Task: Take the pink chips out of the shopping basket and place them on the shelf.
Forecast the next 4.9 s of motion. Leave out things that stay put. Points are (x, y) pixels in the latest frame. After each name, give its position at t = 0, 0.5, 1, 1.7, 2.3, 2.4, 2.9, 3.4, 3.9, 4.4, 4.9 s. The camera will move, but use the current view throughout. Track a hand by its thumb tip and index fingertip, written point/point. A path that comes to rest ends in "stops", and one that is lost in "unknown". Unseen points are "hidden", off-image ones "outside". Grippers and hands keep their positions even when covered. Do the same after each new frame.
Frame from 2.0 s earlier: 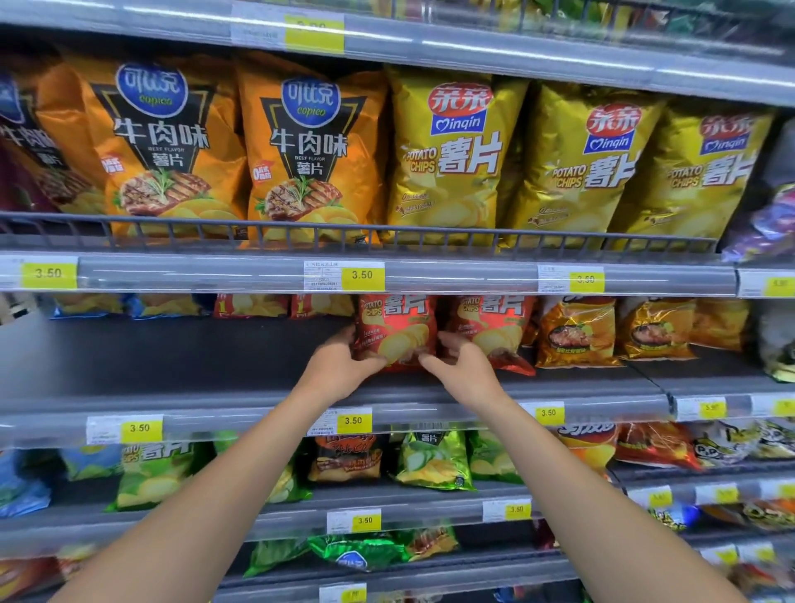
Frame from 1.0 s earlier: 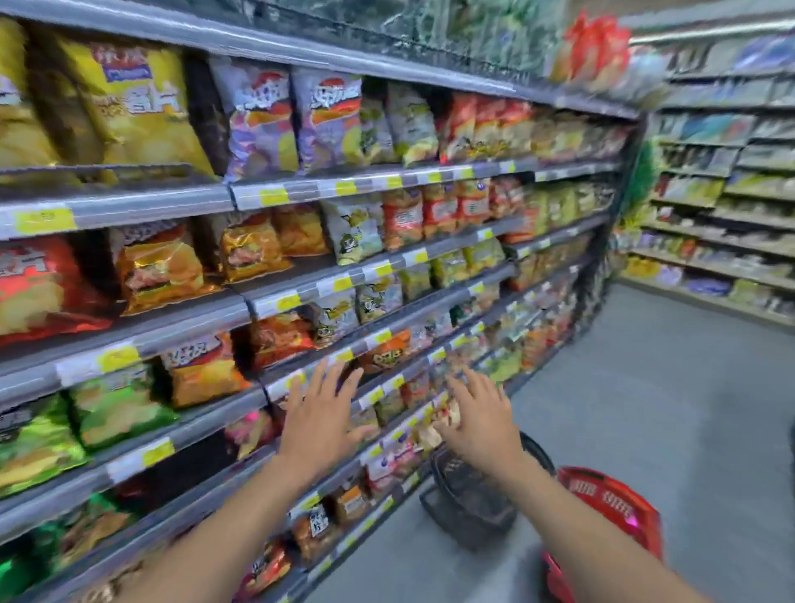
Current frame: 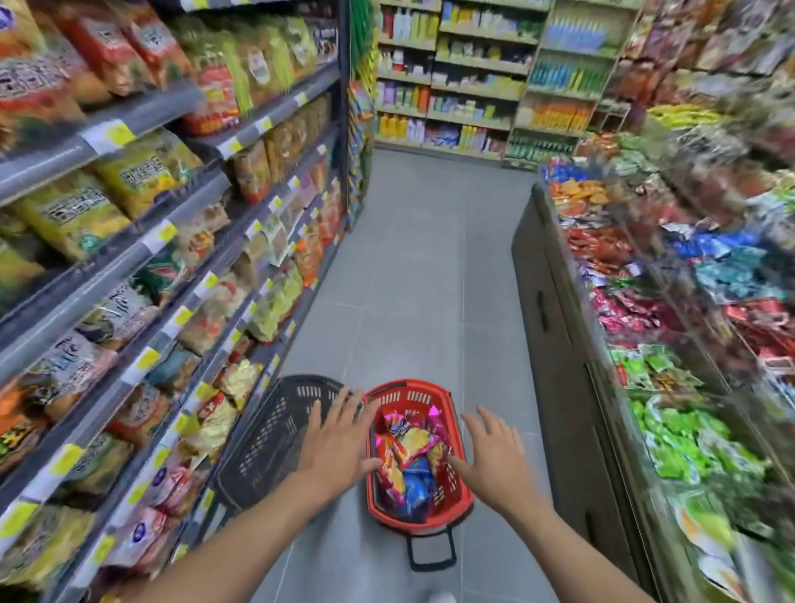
pink Copico chip bag: (390, 468) (390, 468) (390, 468) (392, 459) (399, 431) (395, 429) (402, 436) (400, 432) (395, 438) (363, 436) (352, 443)
left hand: (385, 454)/(375, 391) (408, 414)/(397, 377) (381, 431)/(379, 407) (358, 441)/(358, 428) (403, 399)/(391, 412) (405, 398)/(394, 409) (398, 402)/(400, 409) (400, 403)/(397, 409) (395, 411)/(389, 411) (367, 415)/(356, 410) (358, 419)/(347, 417)
right hand: (445, 451)/(463, 408) (452, 424)/(457, 398) (402, 460)/(408, 456) (396, 458)/(394, 463) (410, 433)/(404, 423) (405, 434)/(402, 419) (416, 397)/(408, 408) (414, 400)/(410, 399) (412, 404)/(405, 410) (425, 426)/(429, 422) (411, 434)/(424, 438)

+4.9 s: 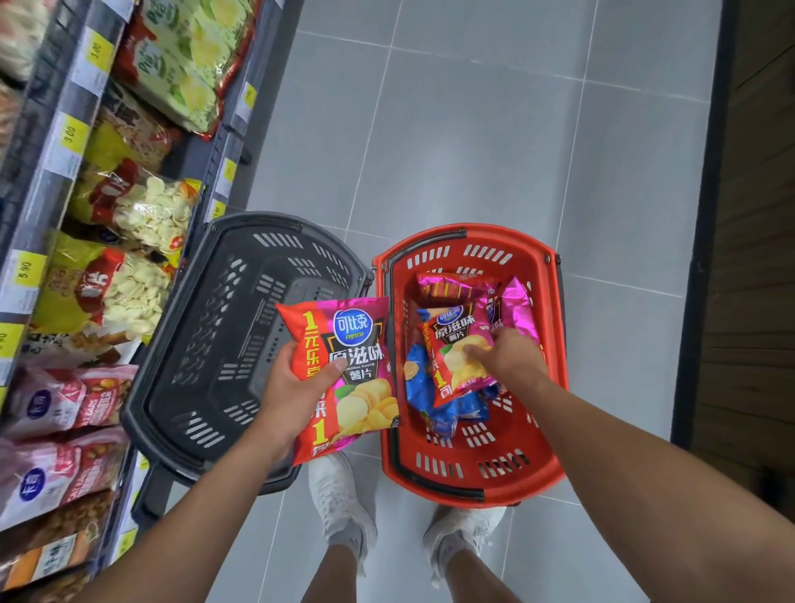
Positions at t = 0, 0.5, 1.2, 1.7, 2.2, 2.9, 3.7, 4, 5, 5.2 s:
pink Copico chip bag: (345, 375) (307, 341) hidden hidden hidden hidden hidden hidden hidden hidden
pink Copico chip bag: (458, 351) (473, 284) hidden hidden hidden hidden hidden hidden hidden hidden
left hand: (344, 356)/(322, 342) (315, 317)/(292, 301) unknown
right hand: (465, 346)/(491, 350) (505, 284)/(506, 283) unknown

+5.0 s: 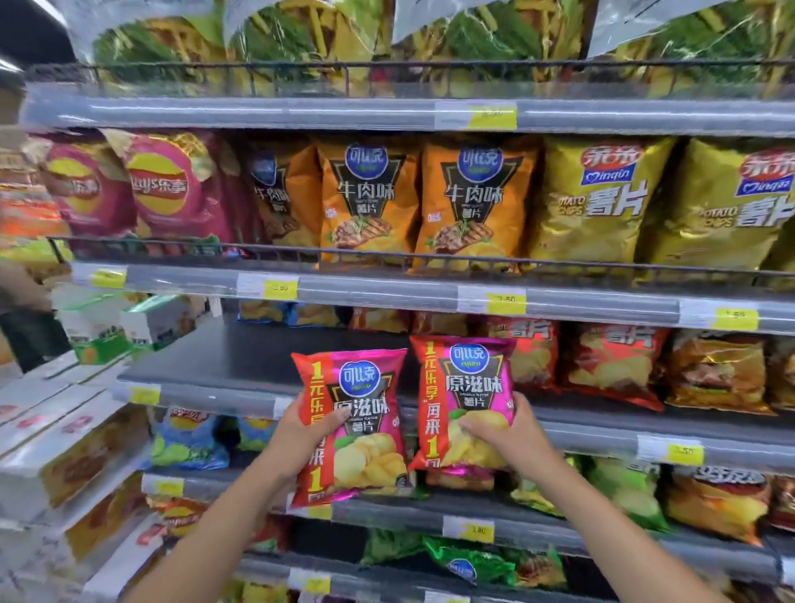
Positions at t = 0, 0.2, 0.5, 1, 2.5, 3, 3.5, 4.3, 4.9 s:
pink Copico chip bag: (353, 423) (336, 406) (324, 390) (319, 381) (315, 384) (319, 384) (337, 374) (404, 355) (416, 349)
pink Copico chip bag: (463, 402) (446, 394) (427, 368) (429, 355) (426, 336) (429, 331) (425, 329) hidden hidden
left hand: (350, 411)/(341, 398) (333, 396)/(328, 382) (321, 377)/(318, 366) (312, 365)/(316, 363) (311, 367)/(315, 365) (313, 366)/(316, 364) (335, 357)/(339, 359) (387, 339)/(386, 341) (398, 365)/(389, 356)
right hand: (459, 426)/(493, 398) (452, 414)/(480, 394) (430, 379)/(467, 370) (435, 356)/(469, 361) (396, 365)/(415, 363) (403, 360)/(418, 350) (409, 351)/(413, 350) (421, 367)/(438, 366) (437, 375)/(445, 364)

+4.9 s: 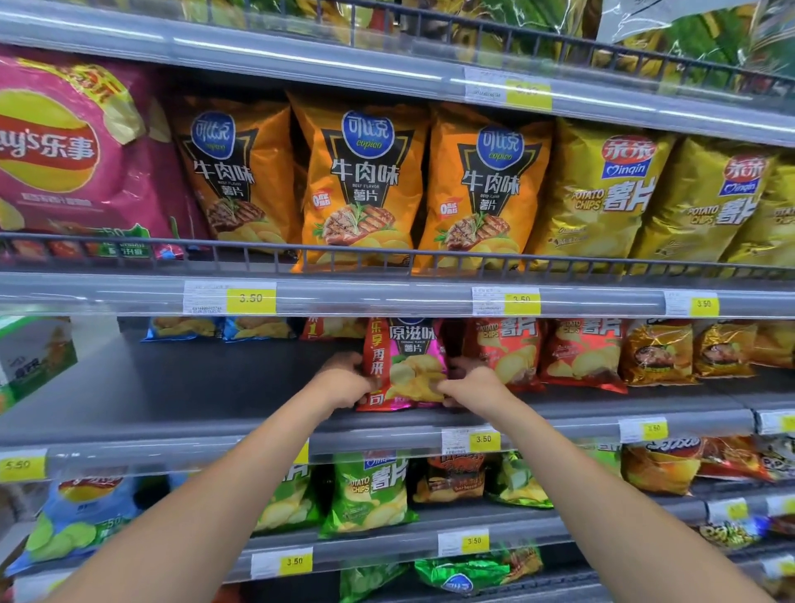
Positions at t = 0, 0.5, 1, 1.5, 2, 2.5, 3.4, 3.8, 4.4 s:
left hand: (388, 378)/(375, 369) (389, 367)/(376, 351) (386, 365)/(373, 355) (406, 383)/(388, 362) (619, 510)/(587, 425) outside outside outside outside
right hand: (431, 384)/(437, 371) (431, 370)/(443, 360) (424, 367)/(450, 351) (455, 397)/(469, 379) (708, 539)/(716, 478) outside outside outside outside

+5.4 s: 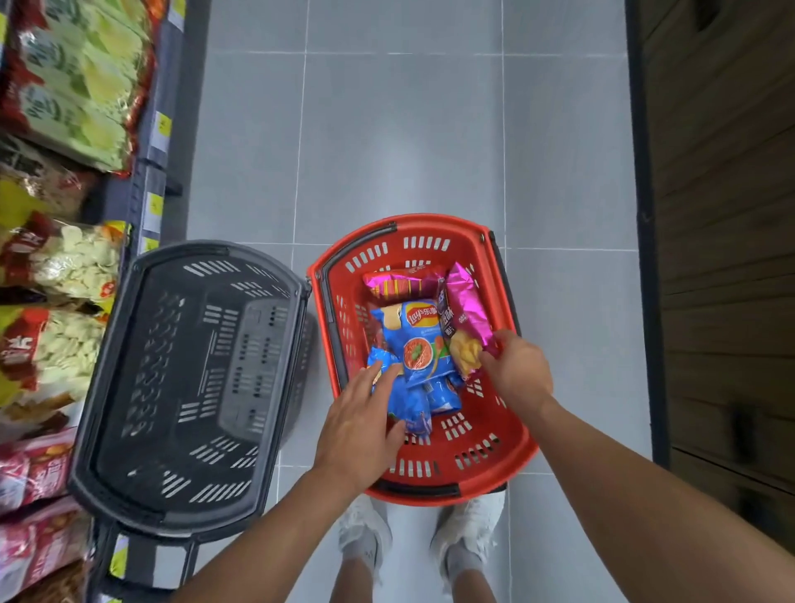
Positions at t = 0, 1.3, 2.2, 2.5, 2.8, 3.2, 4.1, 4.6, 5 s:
pink Copico chip bag: (466, 323) (425, 350) (270, 313) (272, 309) (275, 313) (260, 310) hidden hidden hidden
pink Copico chip bag: (404, 286) hidden (392, 286) (396, 286) (398, 286) (427, 280) hidden hidden hidden
left hand: (402, 419)/(393, 362) (424, 357)/(402, 334) (257, 321)/(232, 305) (261, 319)/(240, 304) (264, 322)/(241, 307) (218, 318)/(183, 295) unknown
right hand: (483, 352)/(493, 340) (493, 402)/(485, 388) (407, 289)/(404, 287) (412, 283)/(413, 280) (414, 283)/(416, 283) (438, 268)/(442, 278) unknown

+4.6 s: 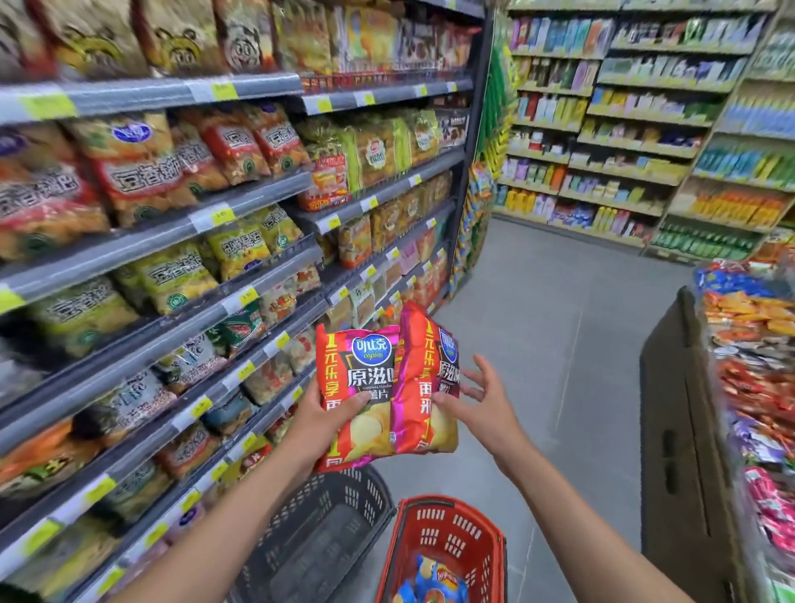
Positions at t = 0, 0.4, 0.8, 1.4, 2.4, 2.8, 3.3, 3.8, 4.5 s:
pink Copico chip bag: (363, 397) (302, 437) (81, 563) hidden hidden hidden hidden hidden hidden
pink Copico chip bag: (427, 382) (379, 410) (224, 473) hidden hidden hidden hidden hidden hidden
left hand: (377, 395)/(352, 378) (312, 437)/(284, 414) (95, 564)/(43, 541) unknown
right hand: (432, 397)/(468, 357) (380, 434)/(384, 404) (206, 522)/(254, 423) unknown

